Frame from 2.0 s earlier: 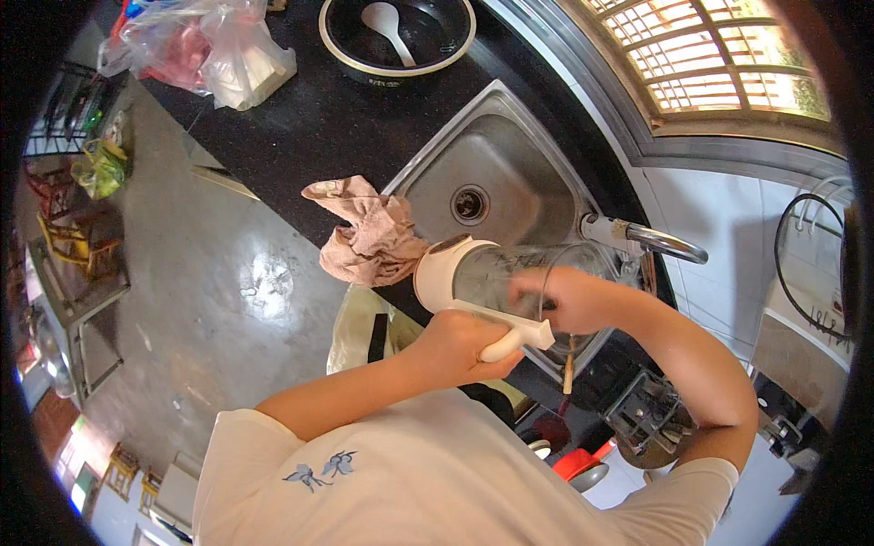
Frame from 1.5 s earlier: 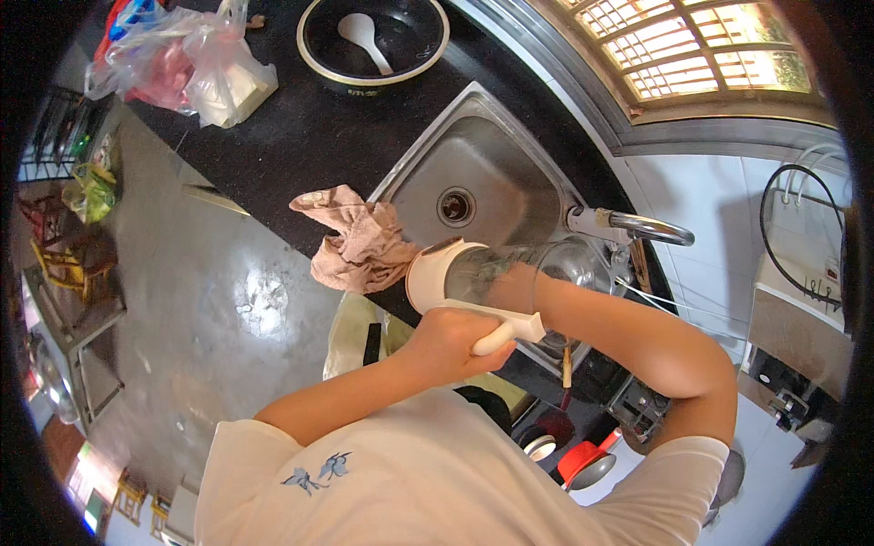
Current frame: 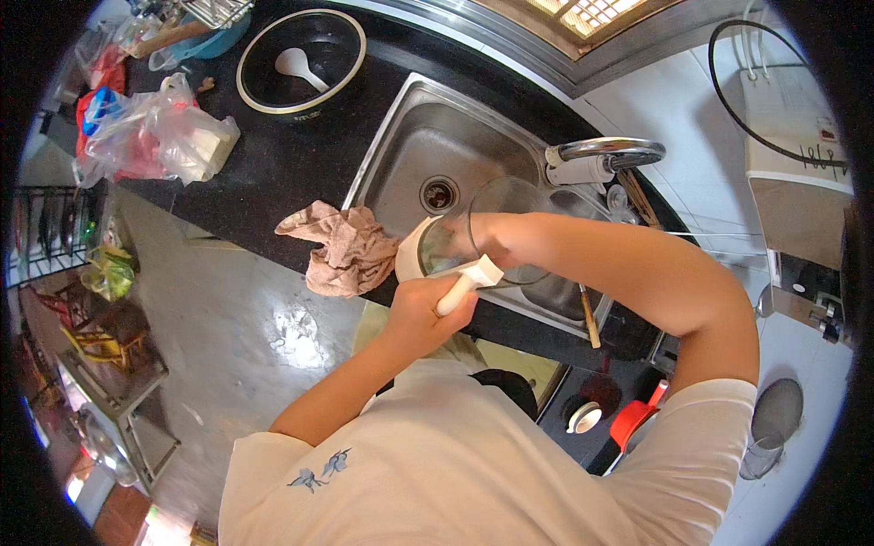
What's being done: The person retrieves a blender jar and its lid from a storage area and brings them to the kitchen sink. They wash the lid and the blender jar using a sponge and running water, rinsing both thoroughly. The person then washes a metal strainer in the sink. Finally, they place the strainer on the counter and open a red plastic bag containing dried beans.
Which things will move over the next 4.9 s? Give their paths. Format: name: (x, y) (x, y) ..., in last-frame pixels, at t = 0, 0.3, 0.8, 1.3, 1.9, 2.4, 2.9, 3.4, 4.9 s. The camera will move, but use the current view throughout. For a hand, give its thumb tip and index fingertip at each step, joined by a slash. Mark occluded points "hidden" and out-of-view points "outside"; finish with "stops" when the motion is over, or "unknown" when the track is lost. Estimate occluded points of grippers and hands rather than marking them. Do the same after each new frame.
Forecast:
glass blender jar with cream base and handle: (464, 246) (467, 235) (470, 240) (478, 242) (476, 237) (478, 236) (484, 236) (499, 271) (398, 241)
green and white dishcloth: (437, 248) (486, 233) (482, 218) (502, 231) (496, 219) (514, 208) (532, 197) (582, 217) (453, 216)
left hand: (475, 299)/(465, 301) (471, 286)/(461, 291) (470, 275)/(462, 284) (474, 269)/(465, 276) (475, 270)/(467, 277) (463, 270)/(457, 282) (470, 253)/(459, 273) (493, 242)/(468, 282) (488, 211)/(456, 206)
right hand: (439, 257)/(430, 257) (482, 233)/(462, 220) (506, 226)/(506, 225) (518, 246)/(517, 235) (485, 213)/(470, 200) (463, 256)/(454, 241) (530, 196)/(520, 177) (598, 206)/(592, 193) (450, 204)/(448, 199)

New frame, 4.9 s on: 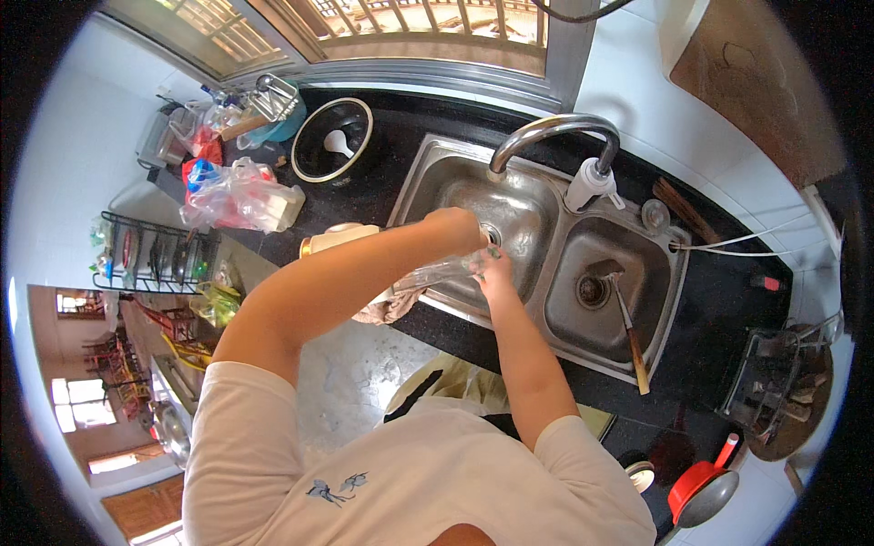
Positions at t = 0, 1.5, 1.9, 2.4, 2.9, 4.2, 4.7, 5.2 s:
glass blender jar with cream base and handle: (403, 270) (434, 246) (470, 253) (482, 250) (494, 250) (489, 251) (486, 255) (478, 254)
green and white dishcloth: (489, 257) (606, 233) (601, 234) stops
left hand: (486, 241)/(461, 240) (463, 192)/(438, 230) (460, 193)/(455, 235) (464, 208)/(460, 244) (470, 207)/(463, 242) (469, 208)/(462, 241) (475, 215)/(470, 249) (465, 216)/(462, 248)
right hand: (483, 245)/(485, 241) (628, 205)/(623, 209) (619, 213)/(619, 217) (619, 215)/(615, 218) (620, 218)/(616, 221) (619, 224)/(615, 225) stops

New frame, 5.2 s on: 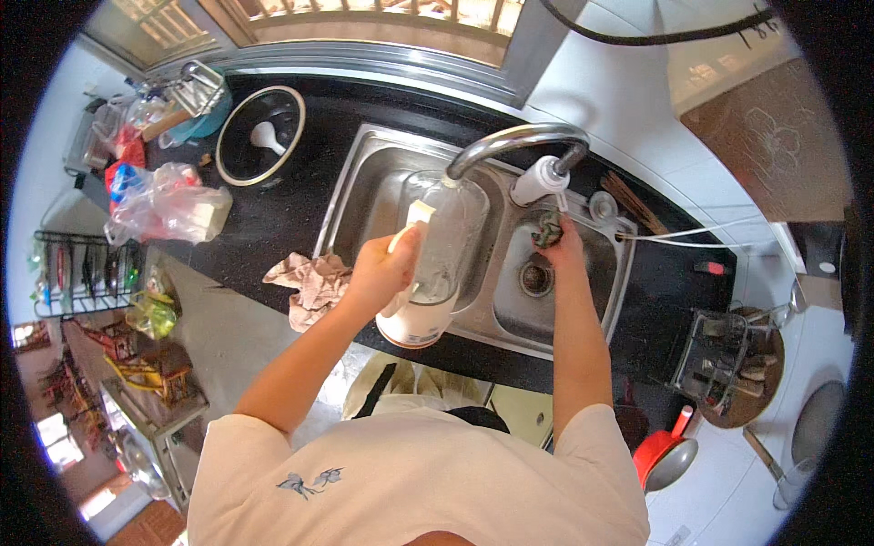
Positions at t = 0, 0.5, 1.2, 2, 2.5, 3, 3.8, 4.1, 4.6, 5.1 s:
glass blender jar with cream base and handle: (430, 268) (426, 264) (422, 266) (380, 293) (390, 292) (402, 282) (445, 285) (445, 285) (448, 297) (447, 332)
green and white dishcloth: (548, 229) (543, 242) (497, 236) (497, 260) stops
left hand: (414, 228)/(413, 262) (408, 236)/(406, 270) (405, 238)/(405, 273) (372, 215)/(357, 259) (354, 197)/(328, 232) (338, 195)/(327, 225) (383, 227)/(388, 248) (385, 227)/(388, 248) (383, 239)/(386, 260) (385, 234)/(386, 259)
right hand: (564, 217)/(558, 212) (556, 220)/(555, 210) (520, 237)/(517, 218) (440, 264)/(392, 254) (447, 266)/(402, 269) (449, 246)/(410, 265) (469, 271)/(463, 282) (469, 271)/(462, 283) (474, 285)/(462, 301) (492, 329)/(470, 335)

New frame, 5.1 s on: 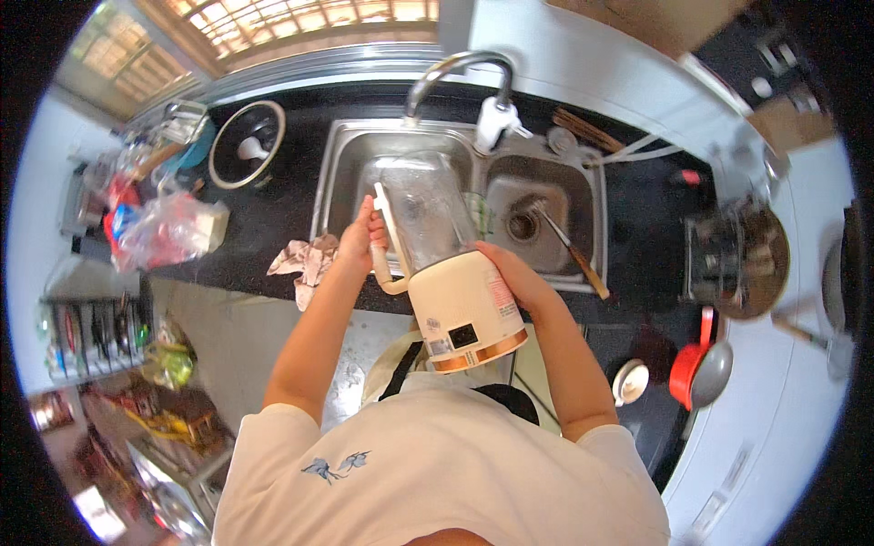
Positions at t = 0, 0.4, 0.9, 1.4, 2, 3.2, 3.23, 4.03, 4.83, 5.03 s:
glass blender jar with cream base and handle: (442, 266) (554, 355) (645, 467) (639, 479) (649, 455) (677, 462) (676, 461) (673, 449) (664, 442) (665, 441)
jar with pink lid: hidden (642, 501) (642, 501) (642, 501) (642, 501) (643, 503) (642, 503) (682, 433) (691, 409) (691, 409)
small jar with red lid: hidden (639, 474) (639, 474) (639, 474) (639, 474) (639, 474) (639, 474) (639, 474) (641, 476) (654, 456)
left hand: (370, 196)/(376, 217) (496, 216)/(480, 245) (661, 442)/(650, 443) (630, 479)/(632, 473) (634, 458)/(635, 450) (646, 428)/(642, 420) (645, 426)/(641, 418) (639, 434)/(634, 428) (629, 440)/(628, 432) (629, 436)/(627, 431)
right hand: (480, 245)/(463, 260) (571, 330)/(539, 299) (640, 470)/(638, 439) (635, 481)/(638, 458) (637, 444)/(642, 434) (642, 496)/(650, 511) (643, 495)/(652, 509) (682, 427)/(697, 439) (640, 469)/(648, 480) (648, 449)/(659, 458)

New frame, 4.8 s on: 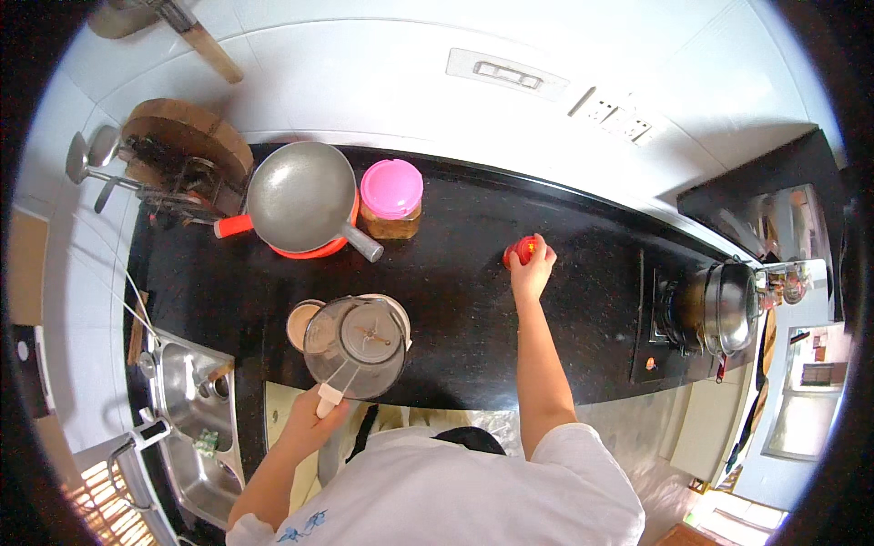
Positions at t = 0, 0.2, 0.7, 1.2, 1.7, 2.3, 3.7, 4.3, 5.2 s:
glass blender jar with cream base and handle: (362, 341) (358, 341) (363, 340) (441, 331) (505, 294) (502, 266) (460, 316) stops
small jar with red lid: (523, 251) (492, 231) (436, 205) stops
left hand: (346, 405)/(344, 396) (341, 404)/(341, 398) (349, 401)/(342, 379) (432, 399)/(426, 389) (491, 347)/(486, 338) (424, 407)/(408, 390) (137, 365)/(110, 333) (127, 51)/(195, 25) (78, 88)/(89, 64)
right hand: (513, 250)/(538, 232) (480, 240)/(501, 215) (441, 269)/(449, 226) (438, 380)/(479, 284) (498, 336)/(541, 264) (519, 308)/(539, 290) (194, 9)/(208, 5) (262, 53)/(277, 45) outside

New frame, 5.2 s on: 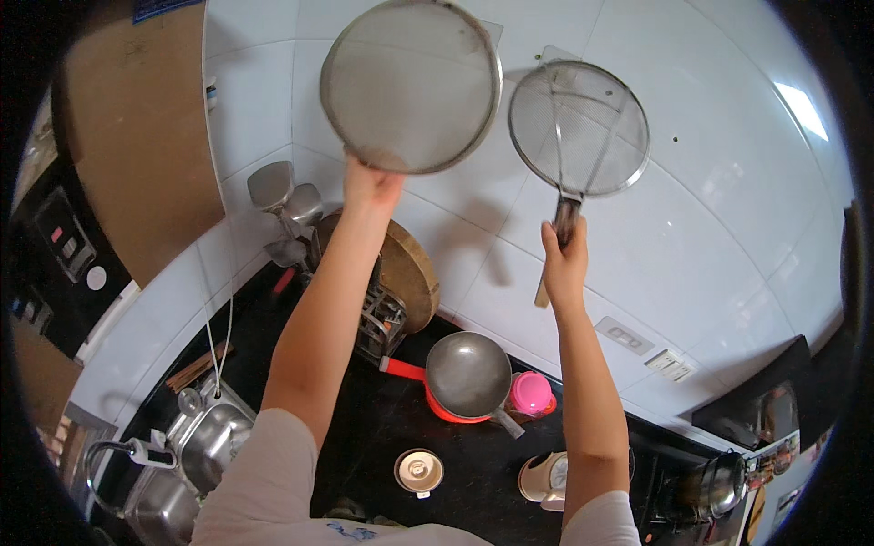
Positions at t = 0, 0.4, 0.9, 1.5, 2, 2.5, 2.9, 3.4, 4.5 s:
wire skimmer with wooden handle: (579, 128) (529, 124) (532, 117) (482, 134) (482, 134) (482, 134) (482, 134) (482, 134) hidden
round fine-mesh metal strainer: (411, 86) (363, 212) (268, 418) (164, 532) (147, 533) (141, 521) (131, 534) stops
faucet lever handle: hidden hidden (160, 441) (160, 441) (179, 433) (178, 434) (140, 457) hidden hidden
left hand: (358, 137)/(372, 124) (311, 253)/(323, 236) (223, 421)/(249, 413) (167, 540)/(172, 532) (157, 524)/(158, 519) (153, 515)/(154, 509) (153, 530)/(155, 523) (162, 545)/(163, 534) (146, 534)/(168, 538)
right hand: (548, 225)/(559, 229) (497, 207)/(507, 212) (501, 200)/(529, 191) (204, 458)/(185, 429) (210, 452)/(193, 425) (205, 450)/(194, 426) (139, 509)/(129, 499) (149, 514)/(137, 498) (150, 520)/(158, 518)

